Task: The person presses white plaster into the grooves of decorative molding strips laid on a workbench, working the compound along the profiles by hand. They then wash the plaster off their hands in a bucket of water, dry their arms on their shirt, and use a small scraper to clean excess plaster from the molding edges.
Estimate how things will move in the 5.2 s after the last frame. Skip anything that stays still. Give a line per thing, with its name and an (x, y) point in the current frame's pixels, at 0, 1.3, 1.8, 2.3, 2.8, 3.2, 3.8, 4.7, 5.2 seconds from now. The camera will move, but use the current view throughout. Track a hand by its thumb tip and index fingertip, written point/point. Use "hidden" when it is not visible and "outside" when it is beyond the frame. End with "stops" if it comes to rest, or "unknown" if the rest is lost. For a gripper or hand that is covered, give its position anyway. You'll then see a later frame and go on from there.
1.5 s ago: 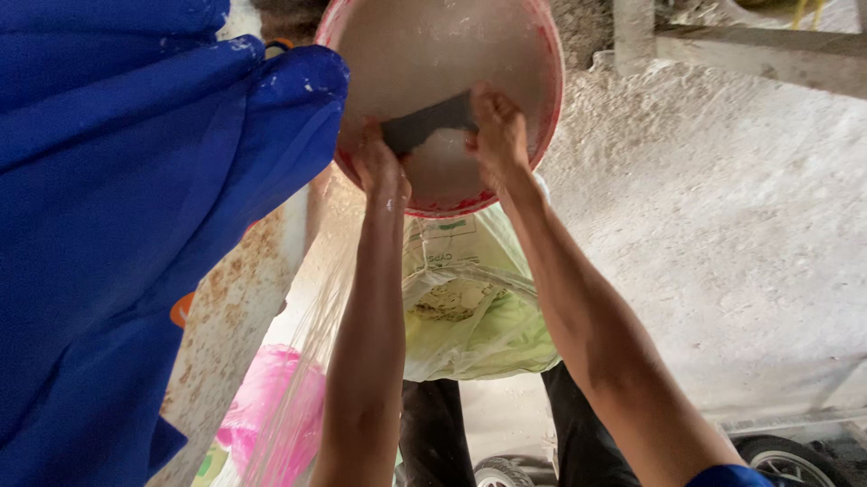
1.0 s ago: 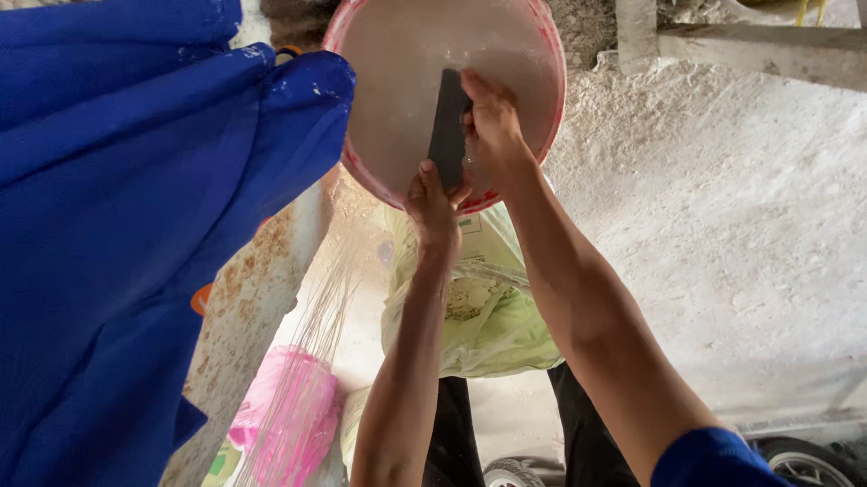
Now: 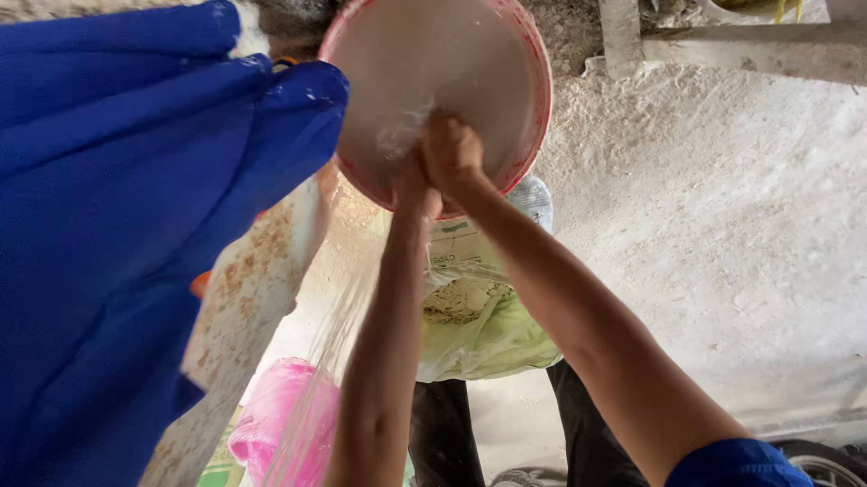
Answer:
flat black profile scraper: hidden (412, 107) (417, 154) (425, 226) outside outside outside hidden hidden
left hand: (427, 138)/(436, 149) (446, 107)/(412, 91) (451, 175)/(431, 131) (413, 299)/(403, 255) (455, 442)/(443, 424) (553, 457)/(551, 460) (687, 426)/(658, 356) outside/(676, 480) (571, 475)/(522, 437)
right hand: (426, 90)/(416, 108) (428, 129)/(406, 147) (383, 136)/(428, 114) (405, 181)/(420, 205) outside unknown

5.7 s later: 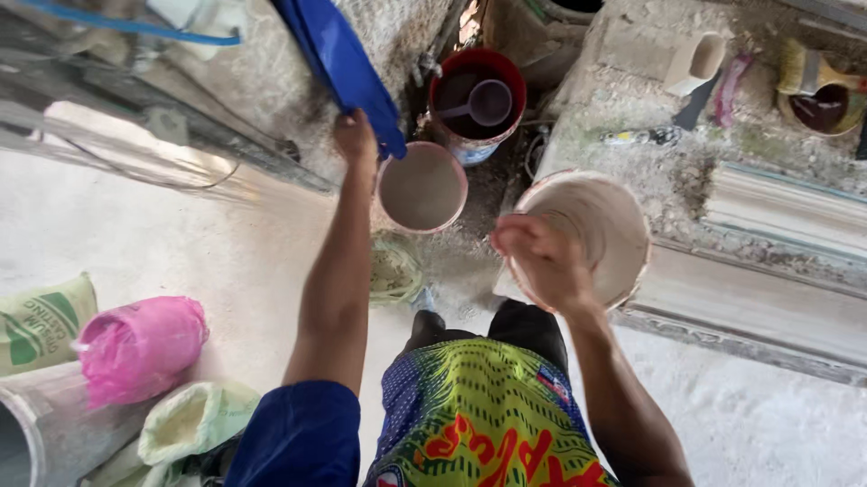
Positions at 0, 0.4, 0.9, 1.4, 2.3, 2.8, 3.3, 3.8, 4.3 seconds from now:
blue printed jersey cloth: (341, 68) (379, 177) (398, 118) (394, 109) (375, 152) (391, 114) (383, 158) (414, 127) (405, 146)
left hand: (364, 97)/(360, 107) (393, 224)/(404, 208) (424, 146)/(443, 150) (396, 112)/(407, 107) (392, 149)/(409, 154) (416, 210)/(412, 197) (369, 139)/(371, 120) (442, 165)/(415, 143) (441, 162)/(427, 139)
right hand: (513, 235)/(508, 221) (424, 190)/(427, 194) (388, 171)/(383, 161) (403, 171)/(407, 156) (362, 227)/(391, 193) (393, 133)/(444, 119) (399, 178)/(411, 146) (409, 108)/(427, 96) (457, 137)/(412, 135)

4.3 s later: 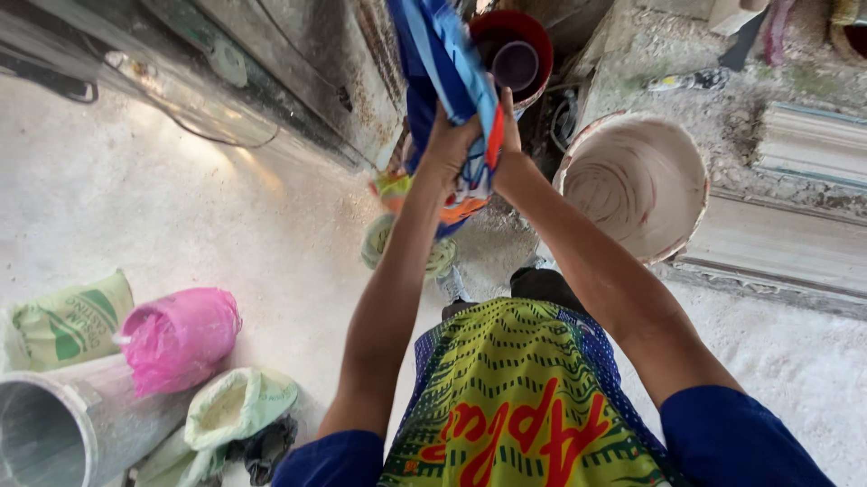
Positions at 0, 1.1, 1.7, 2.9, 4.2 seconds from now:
blue printed jersey cloth: (447, 95) (458, 109) (431, 108) (408, 101) (427, 110)
left hand: (482, 111)/(463, 92) (521, 198)/(498, 158) (463, 134)/(435, 104) (458, 154)/(438, 132) (438, 139)/(440, 125)
right hand: (499, 82)/(450, 87) outside (426, 169)/(415, 155) (455, 105)/(440, 104) (438, 130)/(457, 93)

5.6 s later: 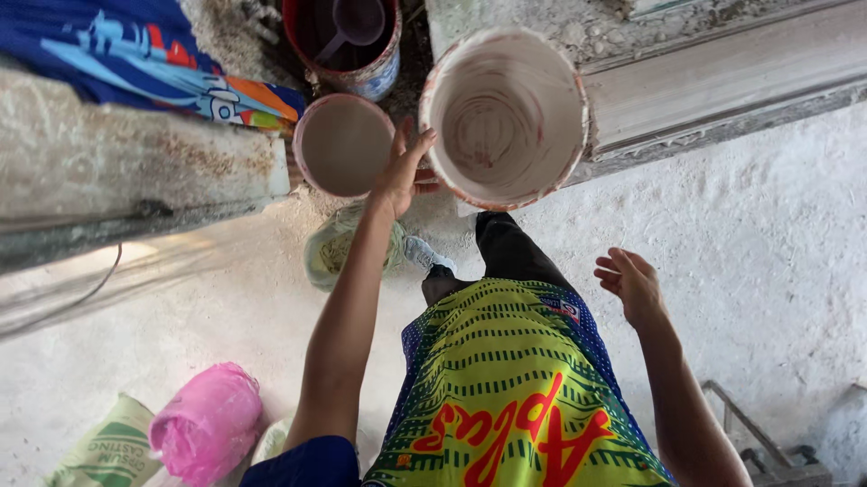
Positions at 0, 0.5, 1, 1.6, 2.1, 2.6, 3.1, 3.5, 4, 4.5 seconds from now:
plaster-coated orange mixing bucket: (504, 119) (452, 92) outside outside stops
putty knife with yellow-white handle: outside outside outside outside outside outside outside outside outside (550, 122)
left hand: (431, 135)/(406, 122) (371, 130)/(374, 119) outside outside (579, 165)/(569, 154) (685, 127)/(673, 86) (684, 128)/(653, 100) (479, 30)/outside (477, 46)/(463, 30) (529, 163)/(499, 171)
right hand: (617, 252)/(609, 251) (623, 244)/(612, 247) (653, 241)/(641, 245) (645, 263)/(637, 267) (670, 269)/(670, 269) (837, 6)/(833, 8) outside outside outside unknown

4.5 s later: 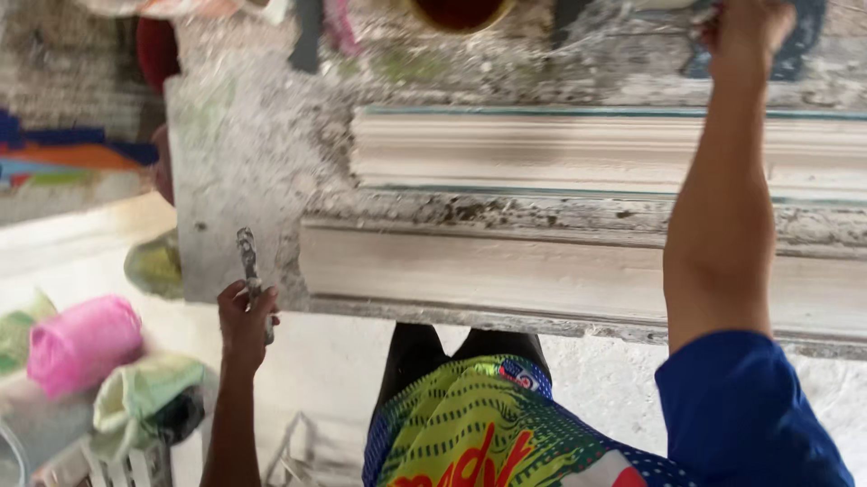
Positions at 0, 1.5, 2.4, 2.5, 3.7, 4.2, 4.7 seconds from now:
putty knife with yellow-white handle: (255, 280) (285, 284) (289, 295) (285, 283) (276, 281) (286, 284) (292, 320)
small dark-bladed putty knife: hidden (307, 273) (284, 243) (302, 265) (296, 239) (300, 284) (280, 251)
left hand: (271, 290)/(251, 284) (305, 276)/(320, 284) (302, 273)/(320, 282) (303, 271)/(321, 283) (298, 277)/(319, 280) (307, 278)/(330, 283) (303, 283)/(325, 287)

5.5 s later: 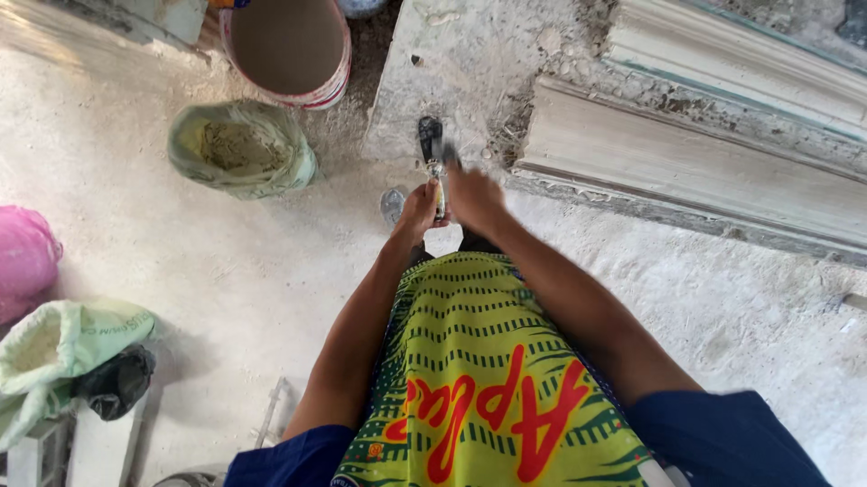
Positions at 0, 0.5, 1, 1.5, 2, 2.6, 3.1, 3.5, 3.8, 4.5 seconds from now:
putty knife with yellow-white handle: (435, 168) (419, 172) (407, 180) (407, 192) (408, 180) (361, 212) (334, 210) (340, 203) (351, 186) (359, 183)
small dark-bladed putty knife: (451, 158) (447, 139) (425, 159) (416, 187) (448, 135) (368, 172) (417, 156) (453, 145) (437, 1) (438, 41)
left hand: (439, 174)/(451, 192) (417, 185)/(418, 194) (401, 195)/(401, 209) (402, 202)/(402, 210) (402, 205)/(393, 200) (367, 232)/(352, 221) (344, 228)/(326, 219) (352, 212)/(335, 203) (360, 192)/(343, 179) (368, 203)/(353, 194)
right hand: (453, 187)/(452, 155) (454, 154)/(455, 154) (432, 179)/(437, 188) (430, 196)/(437, 196) (453, 166)/(458, 174) (394, 167)/(395, 154) (401, 78)/(403, 78) (464, 171)/(456, 144) (446, 47)/(447, 19) (445, 68)/(442, 41)

